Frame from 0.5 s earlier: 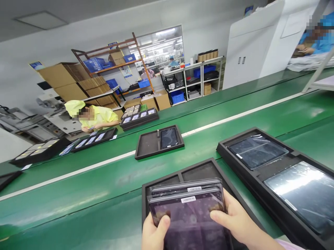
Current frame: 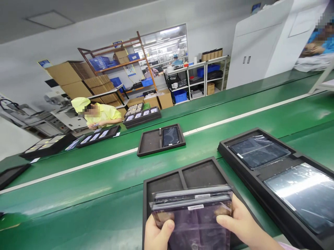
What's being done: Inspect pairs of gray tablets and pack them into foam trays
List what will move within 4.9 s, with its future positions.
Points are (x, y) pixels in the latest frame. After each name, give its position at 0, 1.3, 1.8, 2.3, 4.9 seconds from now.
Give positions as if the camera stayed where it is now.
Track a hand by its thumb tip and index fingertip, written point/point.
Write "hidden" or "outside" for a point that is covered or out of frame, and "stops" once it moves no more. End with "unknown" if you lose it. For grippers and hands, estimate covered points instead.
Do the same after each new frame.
gray tablet: (192, 224) (190, 218) (186, 198) (183, 184) (179, 199)
gray tablet: (193, 229) (195, 217) (190, 202) (187, 190) (207, 195)
clear protective film: (193, 229) (199, 216) (192, 201) (187, 190) (207, 195)
right hand: (214, 218)/(207, 196) (187, 196)/(177, 171) (195, 184)/(185, 167) (203, 182)/(201, 175) (195, 186)/(206, 197)

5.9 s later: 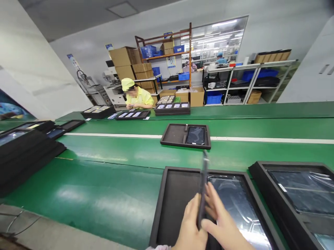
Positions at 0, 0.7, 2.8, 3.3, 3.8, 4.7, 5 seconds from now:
gray tablet: (202, 193) (181, 202) (185, 203) stops
clear protective film: hidden (182, 202) (184, 210) (185, 211) (177, 228) (181, 187) (182, 206)
left hand: (203, 227)/(201, 197) (182, 241)/(186, 224) (167, 209)/(168, 206) (166, 205)/(160, 192) (167, 207)/(165, 195) (175, 194)/(163, 180) (173, 194)/(162, 180)
right hand: (208, 213)/(210, 189) (216, 200)/(211, 195) unknown

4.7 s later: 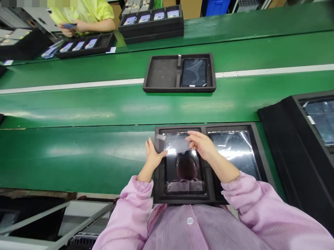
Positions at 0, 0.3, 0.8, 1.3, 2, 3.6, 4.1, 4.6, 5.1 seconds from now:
clear protective film: (176, 145) (181, 166) (183, 164) (183, 155) (183, 155) hidden hidden hidden hidden
clear protective film: (236, 160) (236, 160) (236, 160) (241, 163) (243, 165) hidden hidden hidden hidden
left hand: (169, 151)/(152, 138) (167, 151)/(150, 138) (186, 144)/(183, 134) (219, 168)/(218, 152) (210, 157)/(214, 140) unknown
right hand: (188, 139)/(184, 135) (199, 153)/(192, 152) (231, 151)/(223, 145) (243, 135)/(240, 139) (252, 171)/(244, 155) unknown

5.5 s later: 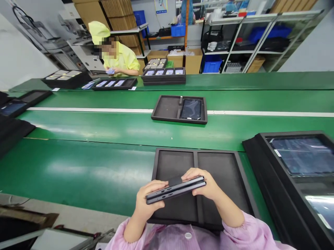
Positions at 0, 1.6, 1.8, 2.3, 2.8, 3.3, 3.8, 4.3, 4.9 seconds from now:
left hand: (165, 205)/(167, 187) (173, 161)/(171, 152) (164, 160)/(164, 150) (167, 159)/(167, 151) (168, 160)/(167, 152) (169, 164)/(168, 151) (170, 168)/(169, 150) (171, 167)/(168, 149) (168, 168)/(166, 151)
right hand: (192, 198)/(187, 180) (174, 174)/(172, 170) (168, 163)/(168, 154) (168, 158)/(168, 153) (169, 158)/(169, 153) (170, 163)/(169, 152) (171, 168)/(169, 151) (171, 168)/(171, 150) (170, 171)/(170, 152)

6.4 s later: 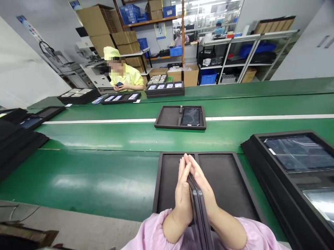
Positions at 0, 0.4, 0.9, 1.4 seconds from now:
pair of gray tablets: (199, 210) (203, 218) (193, 189) (214, 189)
left hand: (187, 181)/(189, 163) (189, 171)/(193, 160) (183, 182)/(180, 164) (199, 159)/(205, 144)
right hand: (195, 172)/(188, 158) (197, 164)/(191, 155) (196, 188)/(194, 170) (214, 162)/(198, 145)

